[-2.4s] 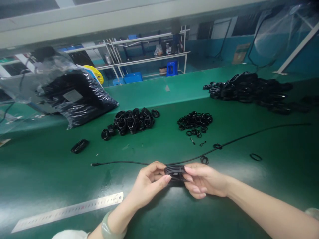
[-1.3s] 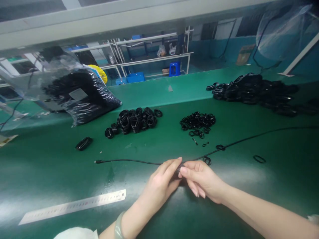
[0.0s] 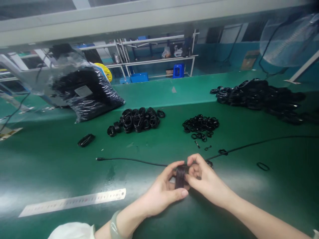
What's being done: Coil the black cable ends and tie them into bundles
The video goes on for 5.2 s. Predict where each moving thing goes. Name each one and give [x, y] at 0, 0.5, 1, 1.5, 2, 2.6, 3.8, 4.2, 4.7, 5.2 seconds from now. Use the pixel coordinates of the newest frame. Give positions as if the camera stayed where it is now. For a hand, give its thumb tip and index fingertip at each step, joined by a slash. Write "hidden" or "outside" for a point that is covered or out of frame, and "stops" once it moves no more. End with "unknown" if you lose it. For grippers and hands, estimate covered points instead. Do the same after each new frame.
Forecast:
left hand: [188, 194]/[183, 163] [189, 195]/[182, 167] [186, 190]/[180, 168] [188, 199]/[186, 172] [177, 170]/[181, 173] [181, 178]/[179, 162] [189, 191]/[184, 166] [188, 196]/[181, 167] [187, 193]/[182, 167] [174, 182]/[177, 159]
right hand: [185, 174]/[187, 167] [181, 174]/[188, 186] [184, 177]/[188, 185] [186, 170]/[181, 172] [188, 165]/[188, 174] [186, 161]/[185, 174] [181, 174]/[191, 183] [183, 167]/[187, 184] [184, 176]/[189, 181] [189, 159]/[191, 165]

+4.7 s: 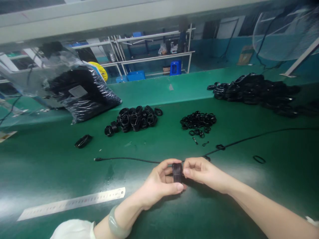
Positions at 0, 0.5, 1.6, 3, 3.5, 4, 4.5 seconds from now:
left hand: [185, 189]/[180, 164] [172, 179]/[175, 156] [186, 185]/[180, 163] [188, 188]/[177, 154] [189, 193]/[179, 156] [186, 196]/[180, 164] [181, 198]/[177, 164]
right hand: [182, 172]/[187, 177] [186, 155]/[189, 161] [178, 179]/[181, 183] [179, 162]/[182, 177] [175, 171]/[182, 183] [177, 172]/[181, 178] [179, 168]/[186, 179]

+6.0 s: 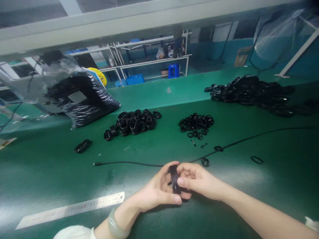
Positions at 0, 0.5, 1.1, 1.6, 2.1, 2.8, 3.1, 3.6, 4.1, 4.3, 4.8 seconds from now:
coiled black cable: [174, 179] [165, 170] [138, 123] [136, 125] stops
long black cable: [201, 158] [201, 158] [201, 158] [203, 159] [164, 171] [190, 161] [183, 141] [168, 173] [159, 181] [159, 182] [155, 175]
left hand: [182, 204]/[181, 166] [171, 166]/[167, 155] [148, 128]/[145, 125] [103, 171]/[113, 166] [117, 196]/[125, 171] [128, 208]/[121, 233] [170, 172]/[169, 191] [177, 200]/[193, 182] [163, 184]/[168, 154] [157, 166]/[168, 153] [156, 166]/[161, 148]
right hand: [178, 183]/[176, 181] [177, 170]/[175, 170] [174, 173]/[176, 175] [176, 171]/[176, 173] [184, 166]/[178, 155] [237, 131]/[239, 132] [205, 147]/[192, 134] [170, 160]/[164, 156] [167, 182]/[161, 186] [169, 186]/[163, 189] [171, 188]/[168, 196]

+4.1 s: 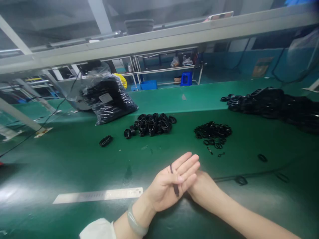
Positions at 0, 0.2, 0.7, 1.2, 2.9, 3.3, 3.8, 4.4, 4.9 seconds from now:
long black cable: [174, 181] [173, 181] [169, 174] [177, 186] [171, 182] [169, 177] [175, 186] [169, 178] [177, 185]
left hand: [184, 181]/[189, 154] [177, 165]/[188, 154] [177, 164]/[181, 148] [187, 181]/[199, 170] [181, 172]/[194, 161] [178, 166]/[186, 160] [183, 168]/[196, 173] [175, 159]/[187, 157] [184, 168]/[195, 171]
right hand: [183, 182]/[176, 185] [185, 186]/[179, 189] [187, 188]/[184, 196] [192, 178]/[189, 181] [181, 185]/[174, 187] [186, 196]/[185, 200] [187, 188]/[187, 192] [185, 179]/[177, 181] [185, 183]/[188, 185]

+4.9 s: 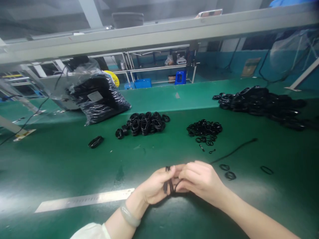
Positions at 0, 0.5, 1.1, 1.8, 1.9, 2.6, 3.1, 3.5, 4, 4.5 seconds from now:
long black cable: [169, 185] [152, 174] [170, 185] [153, 164] [154, 165] [171, 185] [174, 186] [171, 183] [173, 180] [175, 172]
left hand: [177, 168]/[187, 170] [157, 154]/[172, 150] [176, 166]/[189, 169] [154, 150]/[164, 143] [157, 152]/[164, 144] [177, 170]/[187, 166] [185, 179]/[195, 177] [181, 177]/[188, 169] [185, 186]/[192, 185] [166, 159]/[173, 153]
right hand: [177, 183]/[181, 184] [180, 170]/[170, 166] [181, 176]/[181, 178] [184, 169]/[183, 170] [182, 176]/[184, 182] [182, 174]/[182, 178] [183, 161]/[165, 164] [171, 183]/[169, 198] [173, 185]/[172, 188] [176, 167]/[172, 175]

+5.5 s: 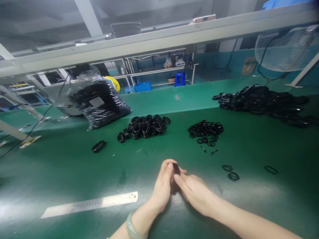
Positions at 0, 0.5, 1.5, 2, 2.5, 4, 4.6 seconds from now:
long black cable: [175, 174] [172, 173] [177, 180] [181, 183] [175, 180] [167, 168] [181, 182]
left hand: [172, 163]/[176, 164] [168, 159]/[173, 161] [177, 166]/[182, 172] [190, 190]/[188, 168] [176, 184]/[180, 176] [177, 169]/[178, 171] [178, 187]/[184, 186]
right hand: [174, 174]/[176, 190] [180, 176]/[186, 179] [181, 187]/[180, 196] [185, 176]/[177, 169] [184, 179]/[172, 161] [181, 174]/[181, 182] [180, 188]/[180, 177]

